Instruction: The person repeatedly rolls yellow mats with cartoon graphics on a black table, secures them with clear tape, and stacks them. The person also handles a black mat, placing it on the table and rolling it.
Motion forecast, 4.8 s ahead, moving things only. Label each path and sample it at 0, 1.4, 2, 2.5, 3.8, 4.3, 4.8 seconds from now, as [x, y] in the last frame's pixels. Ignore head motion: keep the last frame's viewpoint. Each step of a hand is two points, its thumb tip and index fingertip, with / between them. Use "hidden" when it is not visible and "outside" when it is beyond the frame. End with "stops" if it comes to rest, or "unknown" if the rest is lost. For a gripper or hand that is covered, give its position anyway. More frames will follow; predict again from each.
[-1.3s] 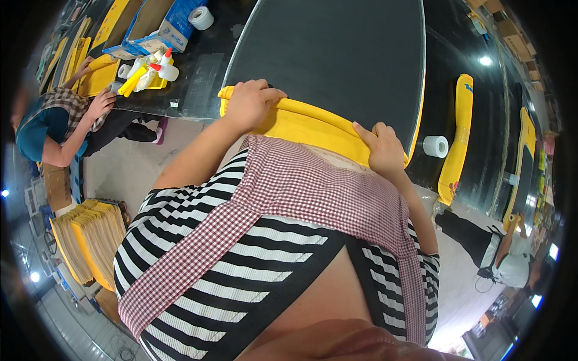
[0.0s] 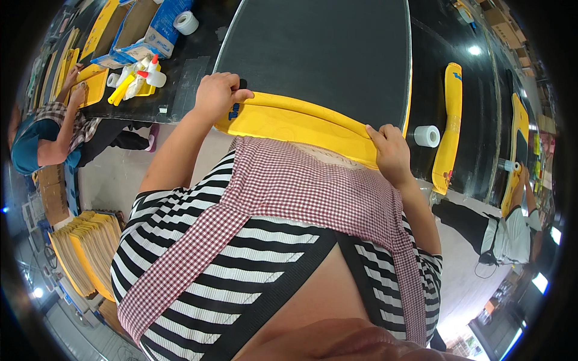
yellow cartoon mat with black backing: [307, 108] [312, 95] [327, 53] [323, 46] [322, 118] [317, 127] [316, 128]
left hand: [249, 96]/[234, 90] [247, 97]/[254, 79] [293, 30]/[292, 11] [299, 53]/[292, 28] [270, 111]/[271, 93] [225, 105]/[220, 96] [225, 111]/[217, 97]
right hand: [378, 139]/[371, 128] [365, 136]/[372, 115] [377, 60]/[383, 51] [359, 75]/[373, 52] [369, 134]/[365, 125] [379, 147]/[388, 140] [379, 146]/[389, 133]

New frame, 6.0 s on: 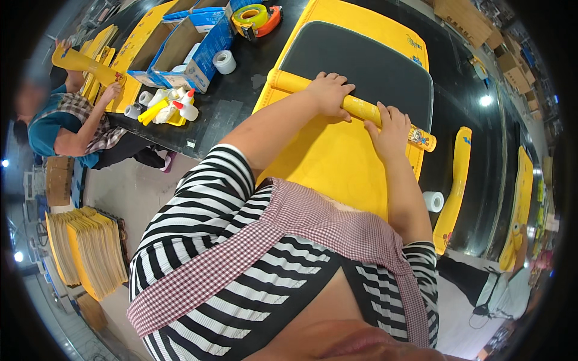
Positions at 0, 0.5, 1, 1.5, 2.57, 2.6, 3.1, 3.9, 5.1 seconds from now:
yellow cartoon mat with black backing: [358, 106] [357, 107] [333, 163] [332, 175] [345, 140] [348, 137] [355, 103] [333, 158] [328, 171]
left hand: [346, 118]/[352, 87] [342, 115]/[341, 100] [310, 167]/[318, 150] [251, 146]/[249, 135] [338, 145]/[337, 119] [343, 138]/[339, 113] [349, 108]/[346, 93] [301, 158]/[304, 133] [242, 139]/[240, 130]
right hand: [370, 119]/[379, 105] [381, 127]/[387, 109] [374, 186]/[381, 165] [406, 197]/[409, 189] [382, 135]/[389, 121] [384, 130]/[392, 117] [356, 119]/[369, 94] [367, 184]/[374, 159] [397, 187]/[409, 174]

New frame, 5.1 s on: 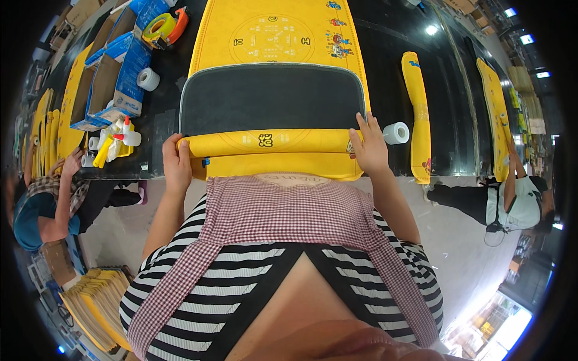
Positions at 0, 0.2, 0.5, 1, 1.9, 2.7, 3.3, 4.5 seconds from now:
yellow cartoon mat with black backing: [273, 141] [272, 131] [277, 119] [273, 99] [276, 91] [291, 129] [291, 127] [273, 132]
roll of clear tape: [396, 134] [396, 134] [396, 134] [396, 134] [396, 134] [396, 134] [389, 140] [290, 131]
left hand: [183, 142]/[180, 136] [190, 129]/[186, 121] [244, 129]/[231, 106] [245, 90]/[236, 90] [253, 106]/[250, 82] [284, 146]/[287, 113] [285, 141]/[286, 111] [288, 119]/[283, 113]
right hand: [351, 131]/[361, 115] [349, 110]/[359, 93] [349, 91]/[358, 74] [302, 112]/[311, 84] [303, 105]/[310, 79] [310, 133]/[315, 101] [396, 138]/[394, 130] [286, 120]/[286, 96]

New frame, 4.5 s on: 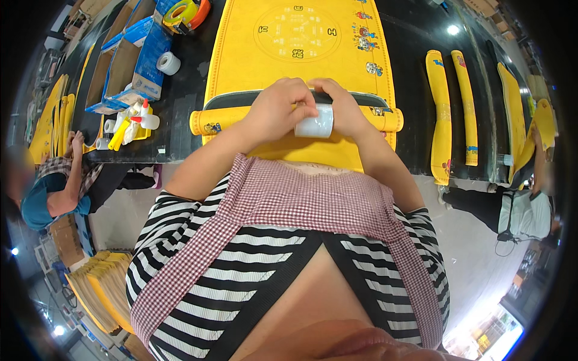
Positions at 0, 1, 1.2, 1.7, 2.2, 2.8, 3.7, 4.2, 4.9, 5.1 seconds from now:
yellow cartoon mat with black backing: [296, 121] [315, 127] [313, 120] [302, 112] [288, 85] [295, 51] [306, 60] [303, 29] [357, 70] [425, 96]
roll of clear tape: [314, 121] [299, 152] [294, 144] [296, 97] [311, 82] [299, 39] [315, 67] [309, 52] [367, 97] [427, 101]
left hand: [314, 109]/[309, 102] [294, 109]/[293, 104] [290, 101]/[291, 97] [285, 79]/[283, 77] [290, 102]/[287, 77] [287, 66]/[285, 41] [297, 67]/[297, 46] [293, 43]/[297, 25] [346, 74]/[344, 64] [350, 112]/[367, 97]
right hand: [310, 110]/[311, 86] [300, 145]/[311, 96] [304, 136]/[308, 93] [296, 96]/[299, 67] [304, 98]/[300, 79] [296, 44]/[298, 38] [308, 73]/[308, 54] [311, 50]/[304, 35] [368, 90]/[358, 78] [425, 94]/[419, 87]

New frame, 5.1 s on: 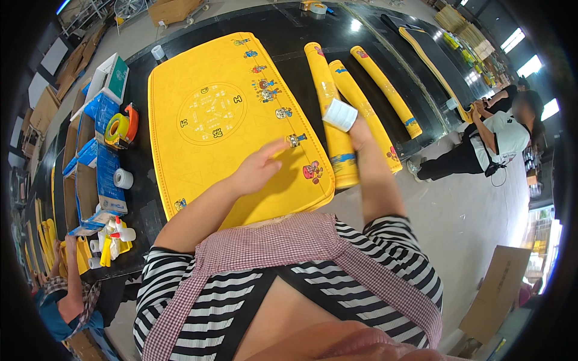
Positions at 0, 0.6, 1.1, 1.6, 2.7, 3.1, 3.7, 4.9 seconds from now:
yellow cartoon mat with black backing: [221, 134] [221, 134] [225, 144] [226, 143] [220, 142] [153, 71] [209, 99] [220, 123]
roll of clear tape: [340, 115] [339, 142] stops
left hand: [278, 163]/[287, 143] [229, 243]/[230, 230] [194, 230]/[183, 218] [174, 225]/[167, 218] [173, 227]/[176, 219] [28, 196]/[30, 169] [129, 44]/[114, 27] [183, 205]/[170, 201]
right hand: [338, 109]/[331, 106] [346, 132]/[343, 129] [321, 157]/[323, 148] [313, 161]/[327, 128] [309, 156]/[309, 154] [374, 26]/[344, 18] outside [312, 145]/[308, 134]

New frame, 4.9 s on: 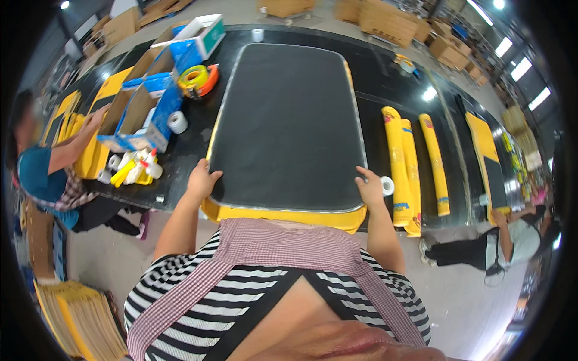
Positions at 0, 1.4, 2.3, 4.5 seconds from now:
yellow cartoon mat with black backing: [289, 122] [289, 133] [282, 173] [283, 181]
left hand: [219, 174]/[208, 165] [261, 186]/[265, 173] [261, 198]/[262, 195] [238, 190]/[232, 187]
right hand: [356, 179]/[357, 169] [314, 190]/[313, 177] [313, 203]/[311, 198] [333, 196]/[336, 193]

